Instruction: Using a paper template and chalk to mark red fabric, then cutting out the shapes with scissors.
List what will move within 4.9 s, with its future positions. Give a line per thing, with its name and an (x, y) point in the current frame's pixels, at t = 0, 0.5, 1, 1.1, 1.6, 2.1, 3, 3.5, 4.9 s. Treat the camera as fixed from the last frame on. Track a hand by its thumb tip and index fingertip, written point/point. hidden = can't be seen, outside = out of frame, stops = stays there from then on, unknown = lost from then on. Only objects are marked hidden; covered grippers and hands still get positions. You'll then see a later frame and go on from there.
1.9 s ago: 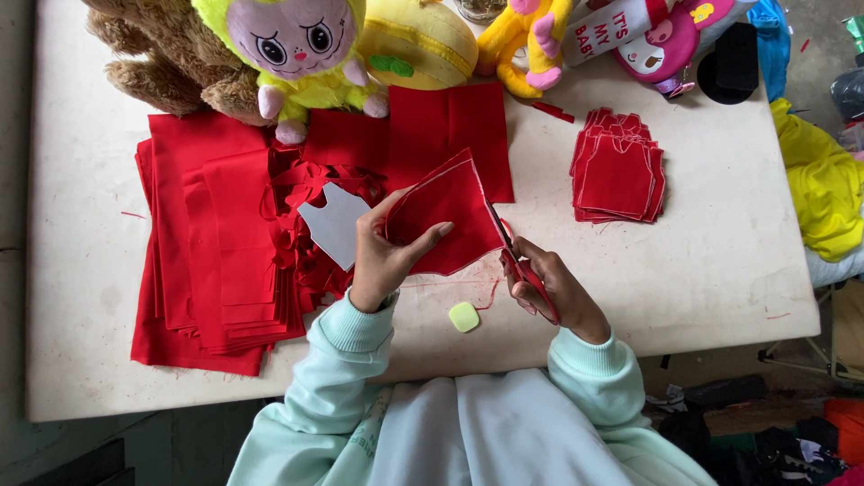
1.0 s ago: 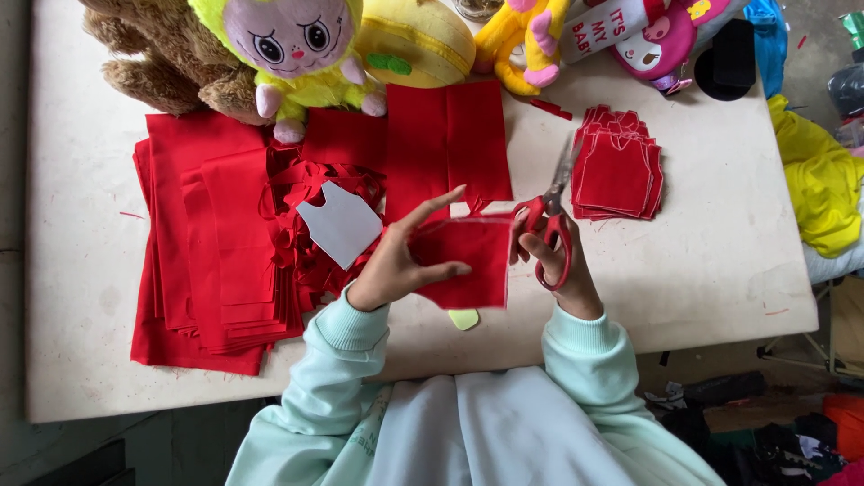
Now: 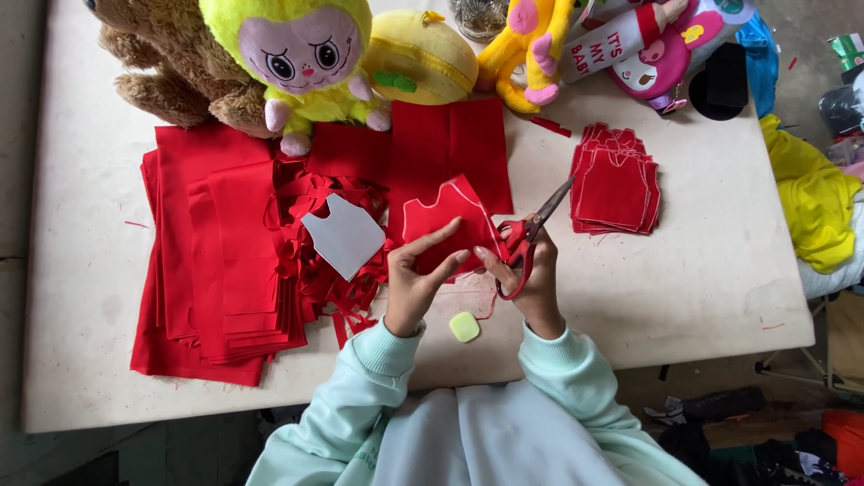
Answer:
red-handled scissors: (527, 234) (501, 272) (497, 268) (497, 267) (498, 266) (499, 269) (502, 268) (502, 266) (498, 258)
red vest-shaped fabric piece: (448, 229) (414, 195) (419, 198) (420, 198) (419, 198) (417, 197) (423, 198) (423, 196) (430, 202)
left hand: (472, 254)/(459, 216) (442, 230)/(423, 190) (448, 235)/(433, 196) (449, 235)/(432, 196) (449, 235)/(432, 194) (448, 230)/(429, 189) (454, 239)/(437, 196) (455, 235)/(436, 191) (460, 232)/(445, 190)
right hand: (475, 251)/(501, 235) (512, 312)/(479, 290) (503, 311)/(486, 289) (504, 309)/(485, 288) (506, 308)/(488, 288) (505, 308)/(493, 292) (508, 306)/(492, 289) (506, 306)/(492, 292) (498, 285)/(487, 281)

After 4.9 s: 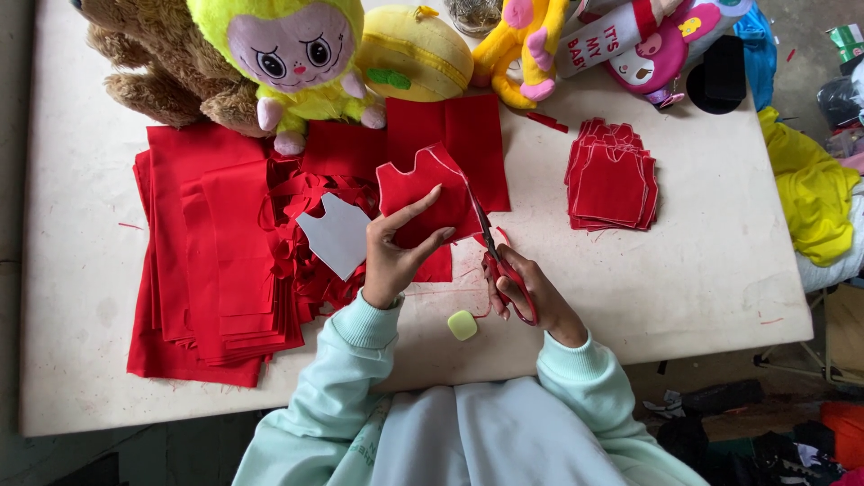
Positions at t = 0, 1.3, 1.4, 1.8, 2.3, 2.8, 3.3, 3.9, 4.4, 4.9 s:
red vest-shaped fabric piece: (427, 200) (434, 203) (434, 203) (433, 201) (434, 201) (442, 204) (441, 204) (446, 208) (445, 207) (451, 212)
left hand: (456, 229)/(441, 187) (461, 233)/(447, 188) (462, 233)/(448, 188) (461, 232)/(446, 185) (461, 232)/(446, 186) (469, 240)/(455, 190) (467, 238)/(451, 187) (471, 247)/(459, 196) (471, 244)/(457, 194) (475, 251)/(464, 201)

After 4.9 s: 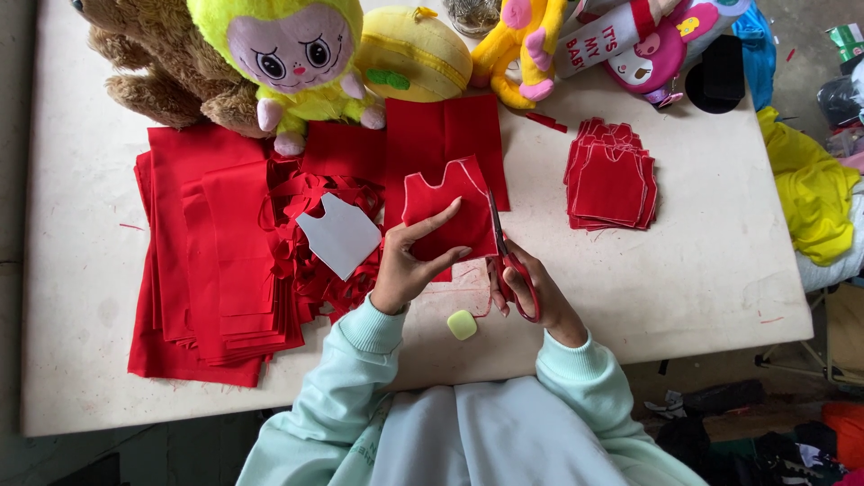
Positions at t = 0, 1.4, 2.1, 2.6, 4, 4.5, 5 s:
red-handled scissors: (504, 252) (511, 267) (511, 269) (512, 267) (510, 258) stops
red vest-shaped fabric piece: (450, 212) (440, 230) (441, 232) (441, 232) (450, 231) (453, 234) (456, 236)
left hand: (474, 251)/(463, 201) (452, 251)/(457, 217) (446, 253)/(453, 221) (447, 255)/(453, 220) (467, 255)/(466, 208) (472, 258)/(469, 211) (479, 260)/(475, 214)
right hand: (506, 270)/(479, 264) (510, 292)/(500, 283) (508, 296)/(502, 287) (507, 289)/(497, 280) (511, 278)/(495, 278) (509, 277)/(497, 280) (514, 273)/(489, 275)

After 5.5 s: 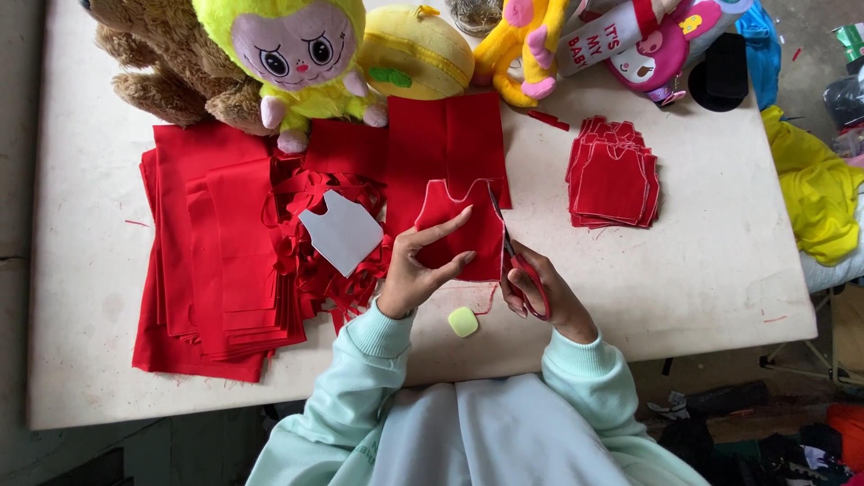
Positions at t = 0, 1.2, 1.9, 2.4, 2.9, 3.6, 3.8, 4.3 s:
right hand: (507, 270)/(493, 276) (518, 269)/(484, 259) (516, 267)/(490, 261) (516, 269)/(496, 265) (517, 270)/(497, 266) (510, 266)/(506, 266) stops

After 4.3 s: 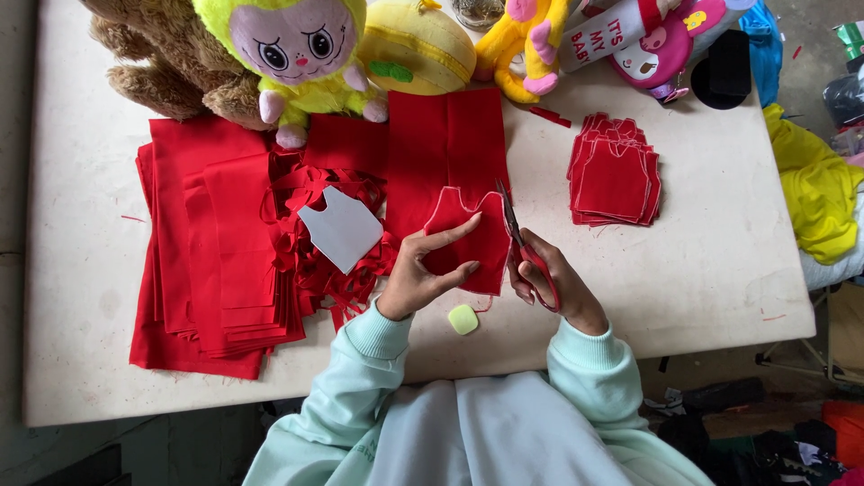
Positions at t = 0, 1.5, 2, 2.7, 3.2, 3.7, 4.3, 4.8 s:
red-handled scissors: (520, 243) (522, 250) (519, 251) (521, 249) (538, 219) (610, 186) (676, 169) (569, 247)
red vest-shaped fabric piece: (466, 243) (447, 240) (446, 244) (445, 243) (469, 232) (534, 196) (613, 178) (613, 178)
left hand: (483, 265)/(483, 216) (451, 245)/(460, 215) (450, 248)/(463, 220) (448, 249)/(461, 219) (453, 245)/(470, 222) (458, 236)/(461, 202) (425, 261)/(431, 243) (418, 252)/(402, 222)
right hand: (517, 265)/(508, 264) (520, 277)/(516, 274) (530, 290)/(515, 277) (522, 285)/(518, 277) (488, 248)/(513, 223) (554, 199)/(591, 184) (633, 188)/(676, 178) (577, 260)/(588, 241)

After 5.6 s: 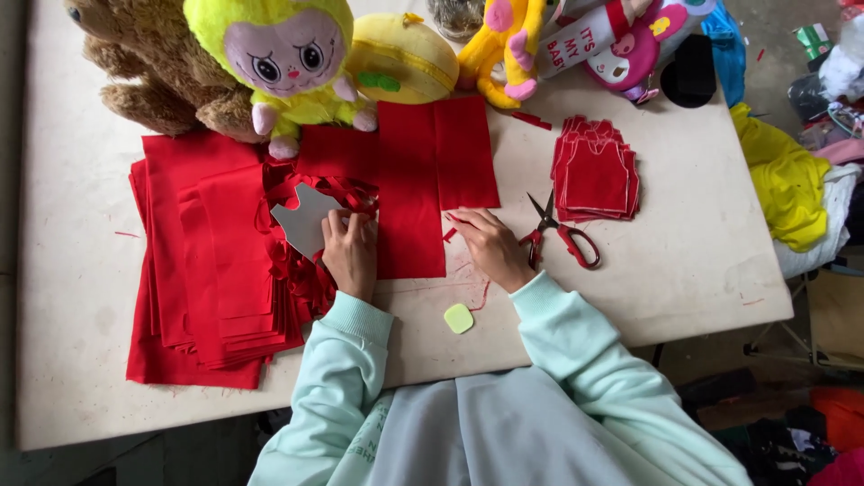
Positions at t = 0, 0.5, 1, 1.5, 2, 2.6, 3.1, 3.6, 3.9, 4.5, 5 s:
white paper vest template: (306, 220) (305, 220) (321, 221) (325, 219) (433, 249) (449, 231) (455, 235) stops
L-shaped red fabric sheet: (431, 169) (431, 169) (431, 169) (431, 169) (441, 165) (470, 160) stops
red fabric scrap strip: (456, 225) (520, 244) (547, 225) stops
left hand: (363, 221)/(363, 226) (375, 227)/(373, 218) (333, 235)/(287, 204) (329, 225)/(316, 214) (428, 247)/(420, 245) (444, 230)/(430, 229) (454, 258)/(442, 209) (445, 261)/(427, 197) stops
right hand: (459, 228)/(449, 224) (550, 247)/(535, 242) (442, 275)/(438, 245) (488, 238)/(507, 207) (466, 250)/(439, 205) (470, 239)/(477, 190) (465, 245)/(477, 207) (462, 256)/(488, 200) (464, 258)/(489, 200) (464, 258)/(488, 201) (458, 281)/(478, 255)

